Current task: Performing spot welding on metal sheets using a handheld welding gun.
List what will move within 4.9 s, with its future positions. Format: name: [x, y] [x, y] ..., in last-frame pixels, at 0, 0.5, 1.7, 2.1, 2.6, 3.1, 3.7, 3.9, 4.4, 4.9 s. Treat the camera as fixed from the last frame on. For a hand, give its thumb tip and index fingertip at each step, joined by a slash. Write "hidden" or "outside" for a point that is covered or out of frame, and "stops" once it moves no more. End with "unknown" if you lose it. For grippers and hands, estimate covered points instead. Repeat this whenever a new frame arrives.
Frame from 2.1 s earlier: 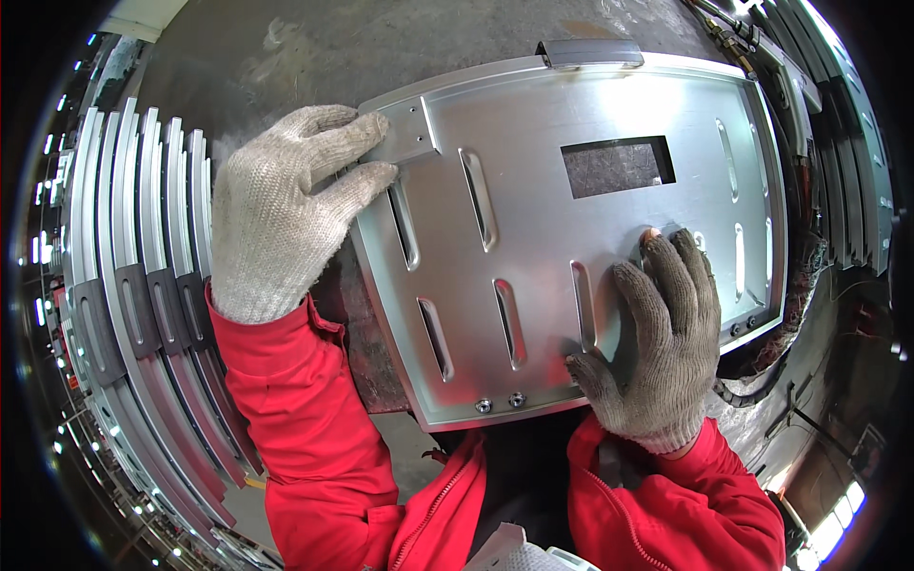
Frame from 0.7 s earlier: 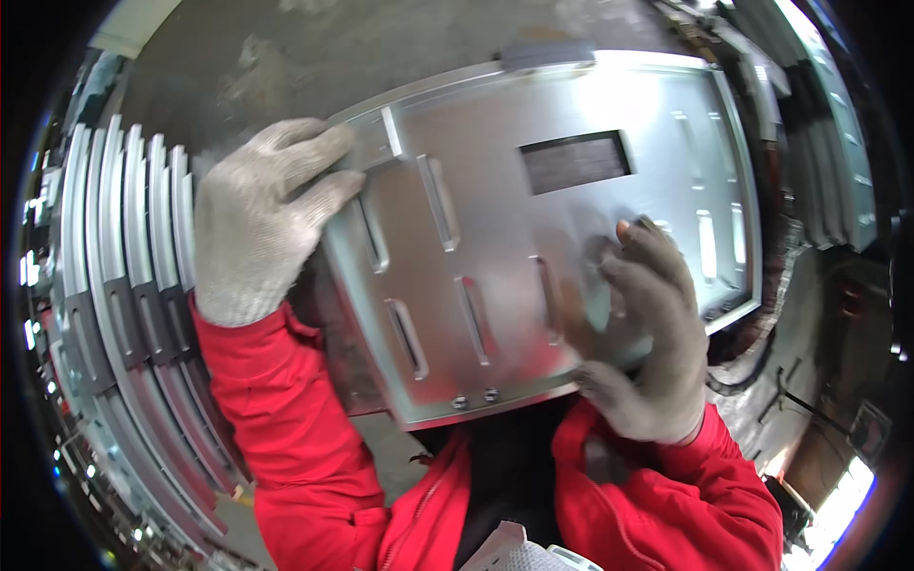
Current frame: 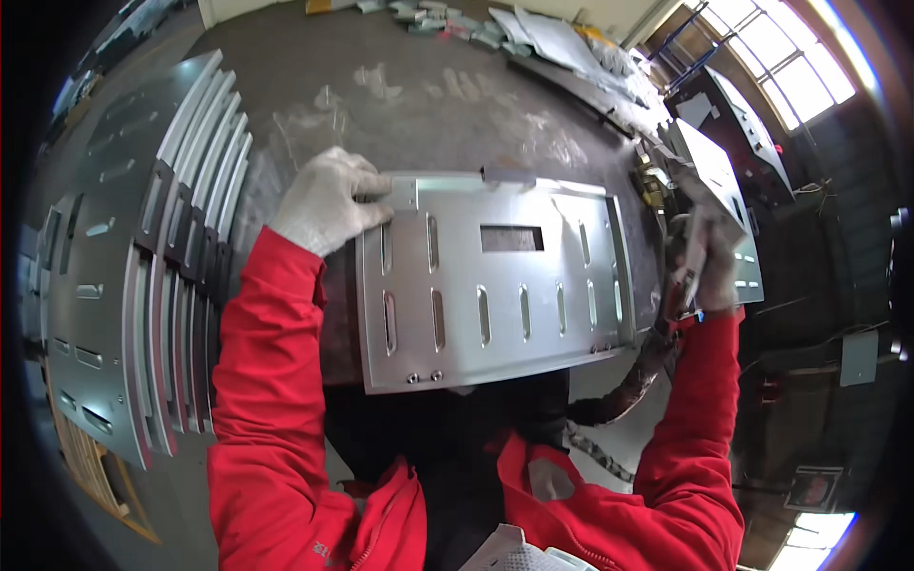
handheld welding gun: [703, 207] [566, 249] [534, 230] [535, 233] [538, 236] [550, 248] [540, 248] [536, 250] stops
right hand: [705, 225]/[687, 224] [562, 277]/[553, 243] [521, 265]/[505, 249] [519, 274]/[504, 252] [523, 264]/[515, 258] [536, 275]/[528, 263] [527, 267]/[515, 266] [523, 278]/[513, 272] [520, 296]/[512, 280] [522, 290]/[506, 287]

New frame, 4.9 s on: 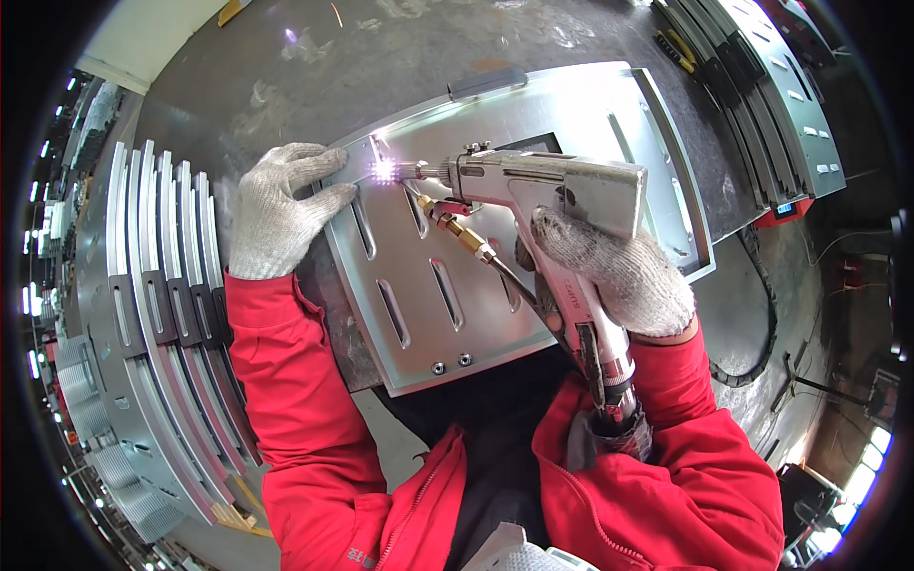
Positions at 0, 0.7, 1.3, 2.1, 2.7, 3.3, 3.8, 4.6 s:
handheld welding gun: [550, 191] [629, 182] [501, 282] [470, 270] [470, 271] [472, 270] [477, 272] [498, 271]
left hand: [344, 195]/[340, 155] [341, 193]/[338, 154] [352, 159]/[359, 146] [350, 157]/[355, 141] [349, 154]/[357, 138] stops
right hand: [537, 246]/[524, 238] [625, 304]/[607, 236] [542, 336]/[512, 287] [509, 333]/[480, 271] [508, 329]/[483, 274] [510, 327]/[486, 273] [514, 328]/[487, 278] [532, 327]/[516, 275]

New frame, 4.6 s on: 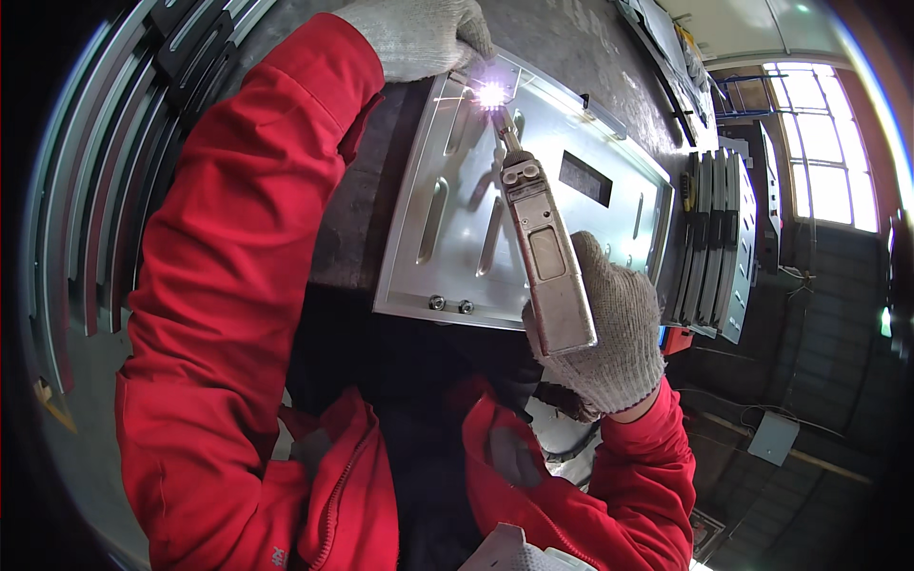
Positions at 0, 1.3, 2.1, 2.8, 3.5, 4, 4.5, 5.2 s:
slotted silver metal panel: [543, 196] [543, 196] [543, 196] [444, 290] [416, 288] stops
handheld welding gun: [543, 247] [556, 255] [666, 465] [670, 428] [637, 394] [634, 389] [637, 398] [630, 400]
left hand: [462, 54]/[478, 53] [467, 57]/[473, 51] [561, 298]/[567, 313] [350, 363]/[361, 354] [327, 369]/[330, 359] stops
right hand: [537, 310]/[564, 259] [550, 317]/[566, 270] [637, 480]/[648, 452] [642, 448]/[645, 418] [604, 419]/[599, 397] [595, 415]/[601, 386] [595, 423]/[614, 383] [584, 425]/[605, 385]

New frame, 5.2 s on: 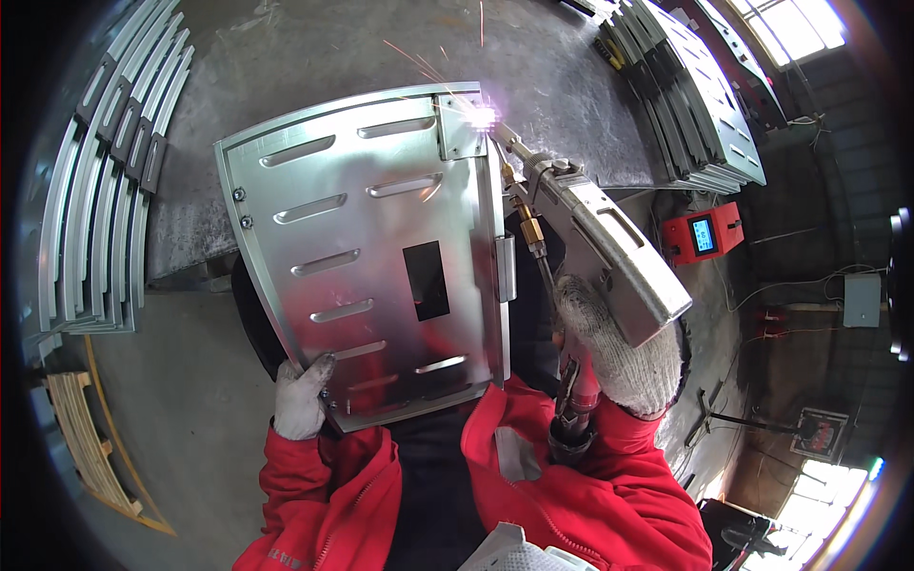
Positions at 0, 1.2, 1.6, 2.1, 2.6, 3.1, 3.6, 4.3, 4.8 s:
slotted silver metal panel: [377, 257] [375, 254] [374, 254] [374, 255] [373, 255] [378, 241] [416, 160] [366, 76] [366, 76]
handheld welding gun: [603, 248] [592, 277] [590, 279] [587, 285] [585, 293] [657, 343] [701, 357] [659, 275] [651, 254]
left hand: [326, 361]/[326, 351] [321, 357]/[323, 347] [322, 359]/[323, 347] [320, 359]/[323, 347] [319, 359]/[322, 346] [306, 314]/[317, 310] [303, 170]/[315, 179] [448, 179]/[479, 157] [487, 220]/[523, 169]
right hand: [551, 301]/[565, 246] [541, 325]/[560, 284] [539, 327]/[554, 288] [535, 333]/[548, 299] [532, 343]/[547, 296] [607, 397]/[615, 350] [645, 415]/[672, 361] [636, 347]/[646, 273] [618, 339]/[628, 280]

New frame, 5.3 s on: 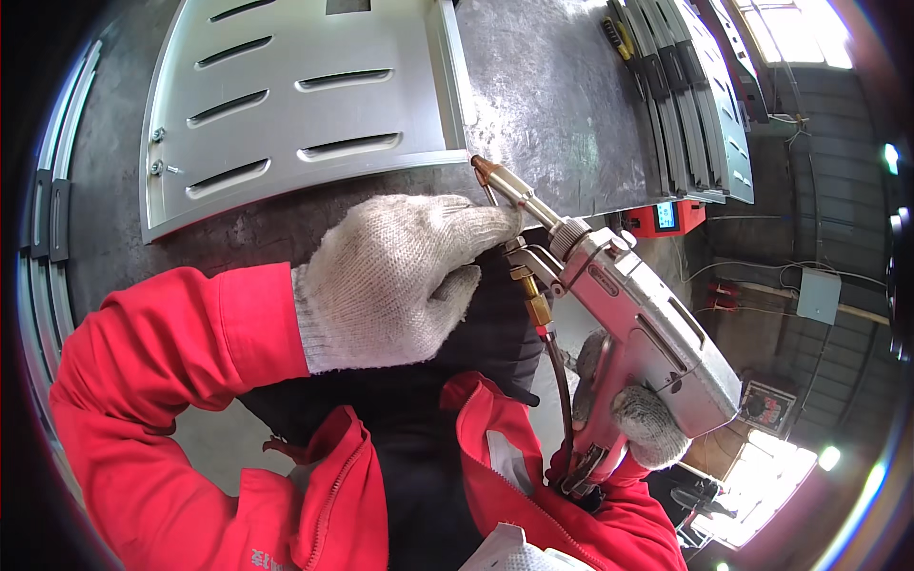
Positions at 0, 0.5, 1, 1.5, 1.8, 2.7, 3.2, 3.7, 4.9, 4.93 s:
slotted silver metal panel: [303, 71] [303, 71] [303, 71] [303, 71] [303, 71] [303, 71] [314, 49] [333, 47] stops
handheld welding gun: [646, 325] [644, 324] [642, 325] [639, 329] [638, 333] [656, 344] [666, 382] [523, 377] stops
left hand: [458, 273]/[511, 225] [453, 263]/[509, 225] [452, 269]/[505, 226] [455, 271]/[506, 228] [454, 271]/[505, 229] [466, 277]/[520, 247] [393, 191]/[398, 160] [352, 310]/[347, 288] [354, 302]/[349, 273] [356, 304]/[350, 274]
right hand: [594, 370]/[607, 311] [599, 356]/[610, 302] [611, 356]/[621, 303] [621, 353]/[629, 303] [628, 355]/[636, 305] [653, 383]/[659, 328] [630, 448]/[624, 366] [497, 453]/[511, 355] [512, 445]/[545, 351] [508, 446]/[538, 347]

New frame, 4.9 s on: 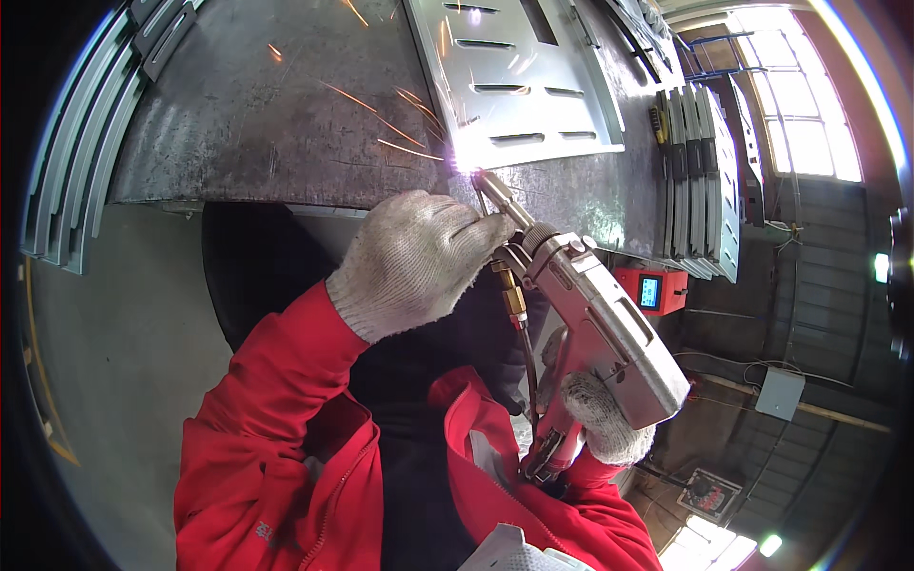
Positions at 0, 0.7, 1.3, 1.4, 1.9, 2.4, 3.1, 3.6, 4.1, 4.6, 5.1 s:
slotted silver metal panel: [514, 66] [514, 66] [514, 66] [514, 66] [514, 66] [514, 66] [572, 84] [516, 73] [530, 186] stops
handheld welding gun: [603, 323] [598, 328] [597, 333] [596, 334] [596, 337] [637, 338] [815, 325] [641, 347] [459, 365] [451, 366] [450, 360]
left hand: [479, 252]/[500, 221] [478, 251]/[503, 220] [466, 261]/[500, 228] [467, 262]/[501, 230] [485, 256]/[506, 232] [514, 292]/[544, 259] [525, 241]/[558, 212] [345, 136]/[373, 115] [418, 321]/[453, 285] [395, 307]/[441, 261] [402, 299]/[439, 254]
right hand: [565, 399]/[599, 318] [550, 408]/[591, 327] [533, 418]/[580, 331] [530, 422]/[578, 339] [536, 404]/[574, 327] [615, 389]/[631, 333] [783, 326]/[789, 321] [597, 362]/[630, 336] [414, 376]/[421, 363] [412, 372]/[417, 360] [411, 371]/[415, 358]

